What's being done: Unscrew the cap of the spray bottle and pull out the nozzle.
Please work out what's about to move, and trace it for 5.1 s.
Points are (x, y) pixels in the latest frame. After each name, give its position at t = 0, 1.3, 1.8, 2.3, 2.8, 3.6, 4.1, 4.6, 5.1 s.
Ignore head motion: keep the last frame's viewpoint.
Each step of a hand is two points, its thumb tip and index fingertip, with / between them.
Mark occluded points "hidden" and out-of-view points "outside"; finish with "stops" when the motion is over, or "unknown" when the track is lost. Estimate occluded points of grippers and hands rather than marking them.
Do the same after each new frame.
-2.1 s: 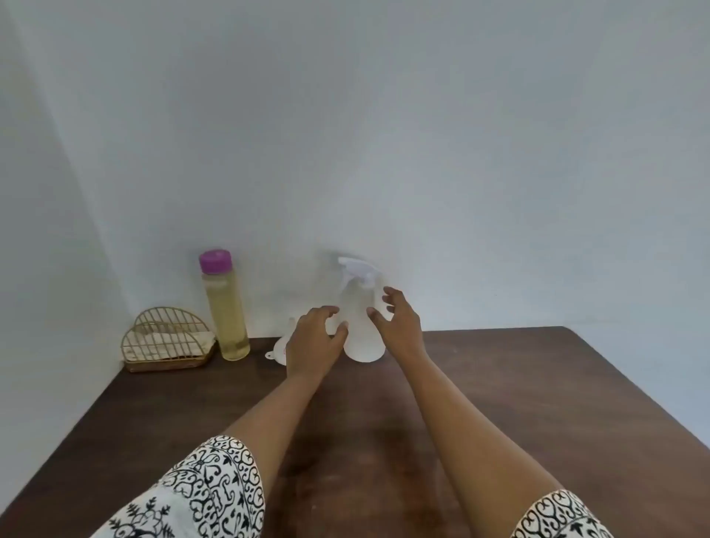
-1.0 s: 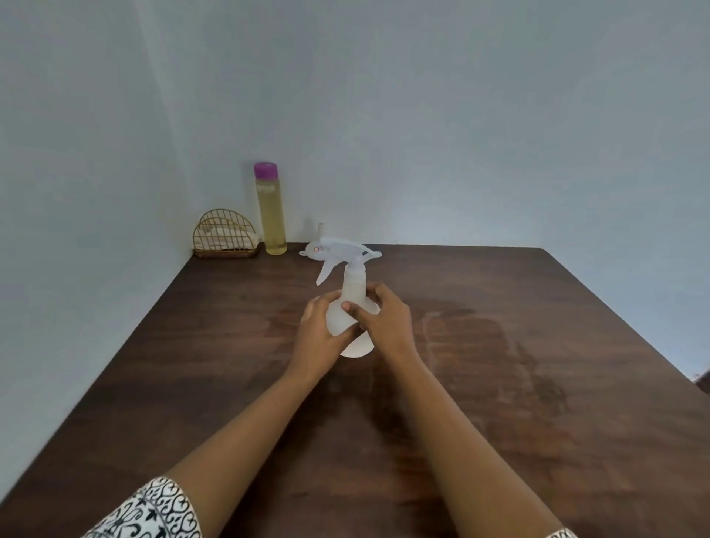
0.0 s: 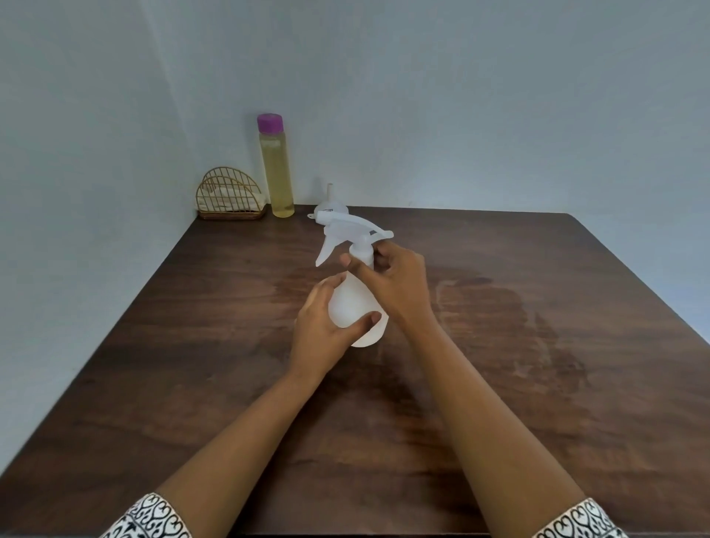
white trigger nozzle with tube: (356, 232) (358, 234) (359, 233) (358, 233) (358, 232) (359, 229) (359, 228) (355, 228) (381, 138)
left hand: (378, 311)/(343, 275) (377, 317)/(351, 276) (376, 319)/(350, 276) (380, 319)/(352, 272) (378, 317)/(353, 271) (377, 318)/(351, 277) (376, 319)/(350, 277) (379, 319)/(350, 277) (381, 318)/(357, 273)
right hand: (342, 253)/(356, 261) (367, 256)/(360, 246) (360, 262)/(353, 252) (351, 260)/(365, 251) (346, 256)/(370, 248) (364, 264)/(356, 246) (357, 264)/(357, 246) (356, 259)/(357, 246) (370, 166)/(384, 154)

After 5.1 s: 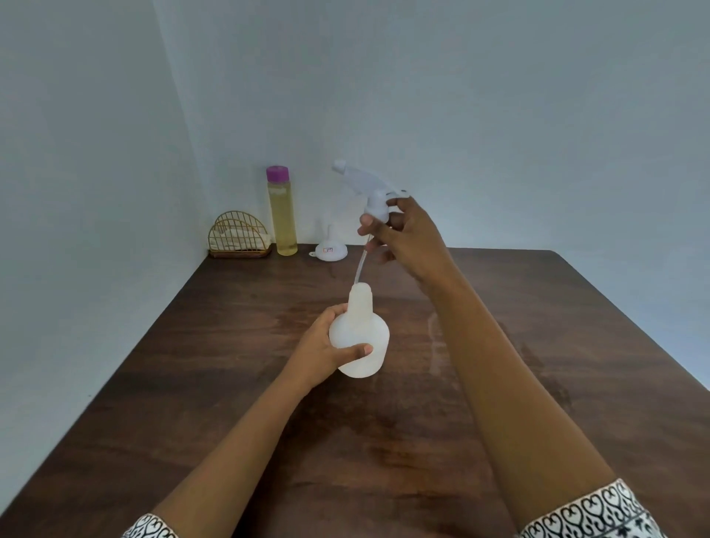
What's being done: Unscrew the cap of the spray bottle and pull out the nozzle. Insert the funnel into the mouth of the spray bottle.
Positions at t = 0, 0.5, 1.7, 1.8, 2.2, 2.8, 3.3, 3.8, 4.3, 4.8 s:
white trigger nozzle with tube: (371, 190) (435, 135) (440, 272) (434, 289) (431, 319) (426, 322) stops
left hand: (374, 346)/(353, 305) (372, 341)/(360, 300) (367, 328)/(350, 294) (366, 327)/(349, 295) (366, 328)/(349, 295) (367, 329)/(348, 296) (307, 304)/(296, 293) (308, 303)/(295, 285) (307, 304)/(295, 288) (318, 261)/(316, 227)
right hand: (360, 213)/(373, 203) (413, 157)/(425, 161) (430, 282)/(437, 287) (426, 301)/(435, 306) (426, 329)/(436, 332) (419, 323)/(444, 333) (359, 267)/(374, 265) (322, 241)/(333, 233) (325, 238)/(337, 241) (351, 216)/(357, 230)

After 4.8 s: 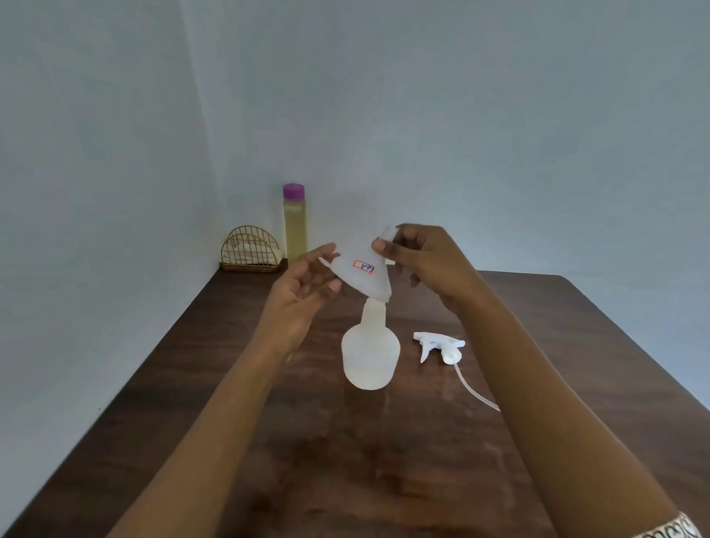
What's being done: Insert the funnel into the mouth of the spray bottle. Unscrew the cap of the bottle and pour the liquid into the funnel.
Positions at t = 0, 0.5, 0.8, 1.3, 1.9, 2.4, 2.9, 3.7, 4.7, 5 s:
white plastic funnel: (364, 267) (370, 285) (377, 260) (384, 253) (379, 281) stops
clear bottle of yellow liquid: (295, 232) (295, 232) (295, 232) (295, 232) (295, 232) (295, 232) (295, 232) (290, 230) (265, 322) (287, 374)
purple screw cap: (293, 192) (293, 192) (293, 192) (293, 192) (293, 192) (293, 192) (293, 192) (286, 192) (257, 267) (281, 312)
left hand: (340, 283)/(340, 249) (342, 281)/(344, 280) (355, 257)/(350, 252) (353, 235)/(357, 240) (348, 269)/(355, 271) (345, 268)/(351, 267) (282, 270)/(288, 275) (251, 317)/(239, 299) (287, 308)/(262, 276) (319, 341)/(299, 312)
right hand: (375, 240)/(378, 253) (414, 267)/(405, 241) (377, 297)/(393, 221) (389, 271)/(404, 219) (382, 305)/(396, 249) (377, 307)/(399, 247) (371, 287)/(365, 274) (279, 250)/(312, 242) (258, 350)/(279, 325) (274, 401)/(298, 362)

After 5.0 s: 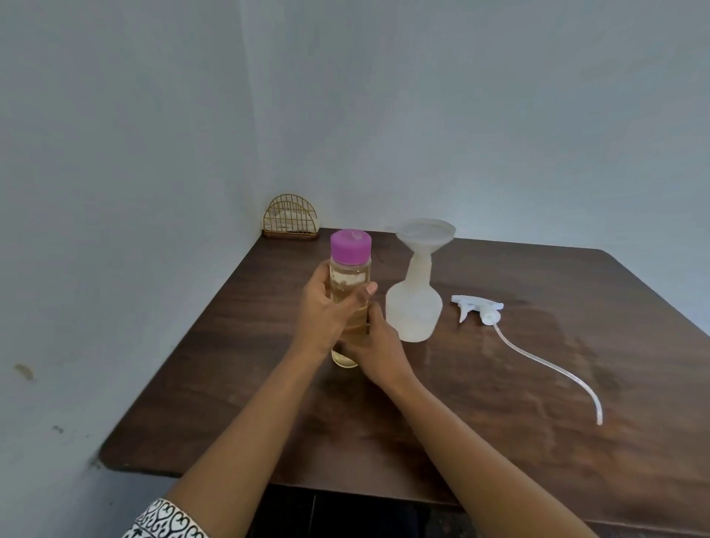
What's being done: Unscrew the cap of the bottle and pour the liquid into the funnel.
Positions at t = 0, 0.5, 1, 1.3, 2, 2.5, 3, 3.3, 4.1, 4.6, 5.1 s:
clear bottle of yellow liquid: (349, 308) (358, 318) (359, 319) stops
purple screw cap: (351, 246) (361, 252) stops
left hand: (374, 285)/(353, 261) (389, 294)/(363, 268) (393, 304)/(368, 266) (392, 301)/(372, 268) (391, 305)/(377, 287) (391, 306)/(375, 282) (392, 307)/(376, 284) (397, 308)/(377, 284) (395, 311)/(377, 284) (397, 309)/(375, 286) (399, 307)/(373, 289)
right hand: (329, 342)/(349, 309) (342, 258)/(365, 232) (335, 259)/(358, 230) (334, 262)/(355, 231) (361, 271)/(352, 226) (351, 267)/(367, 229) (346, 254)/(354, 229) (352, 238)/(359, 217) (334, 257)/(363, 230) (334, 239)/(370, 229) (337, 238)/(373, 230)

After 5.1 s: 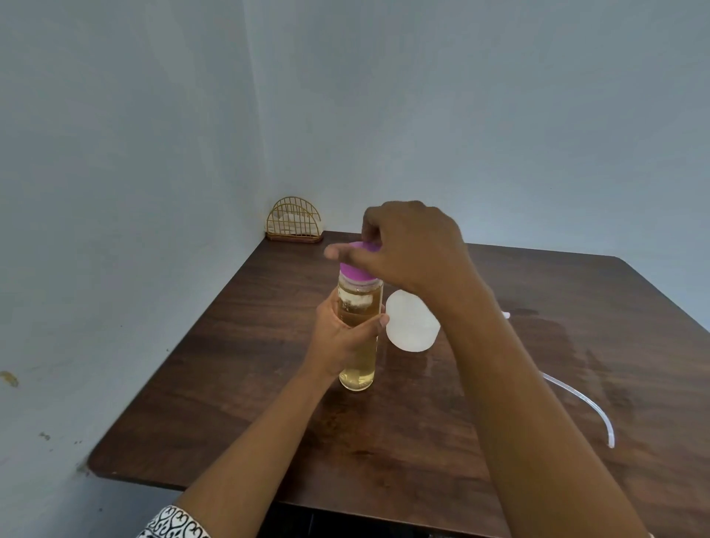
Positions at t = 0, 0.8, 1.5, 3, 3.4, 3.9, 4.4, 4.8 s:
white plastic funnel: (438, 238) (438, 238) (438, 238) (438, 238) (438, 238) (438, 238) (498, 178) (496, 176)
clear bottle of yellow liquid: (358, 333) (358, 333) (364, 334) (442, 333) (442, 333) (444, 331) (507, 249) (510, 250)
purple screw cap: (358, 262) (360, 259) (363, 260) (538, 359) stops
left hand: (395, 317)/(371, 297) (392, 316)/(369, 291) (392, 316)/(372, 291) (487, 339)/(454, 300) (423, 309)/(402, 288) (387, 220)/(389, 234) (397, 225)/(395, 231) (397, 228)/(395, 232)
right hand: (329, 245)/(369, 237) (358, 278)/(323, 236) (351, 269)/(342, 244) (540, 367)/(543, 320) (441, 346)/(454, 287) (412, 331)/(441, 298) (477, 249)/(492, 222) (481, 252)/(497, 223)

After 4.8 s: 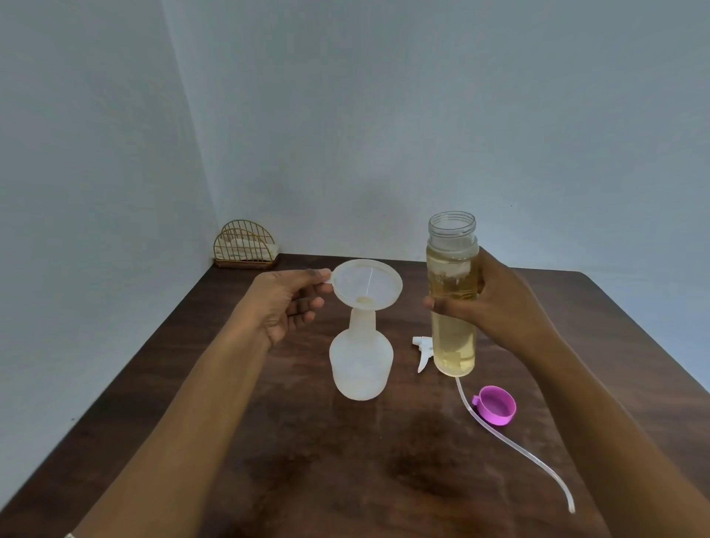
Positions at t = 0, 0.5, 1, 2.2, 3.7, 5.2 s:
clear bottle of yellow liquid: (454, 296) (440, 299) (446, 293) (449, 281) (453, 276) (457, 271)
right hand: (421, 300)/(442, 263) (421, 314)/(440, 281) (431, 311)/(435, 268) (436, 296)/(427, 248) (439, 292)/(426, 240) (442, 284)/(425, 237)

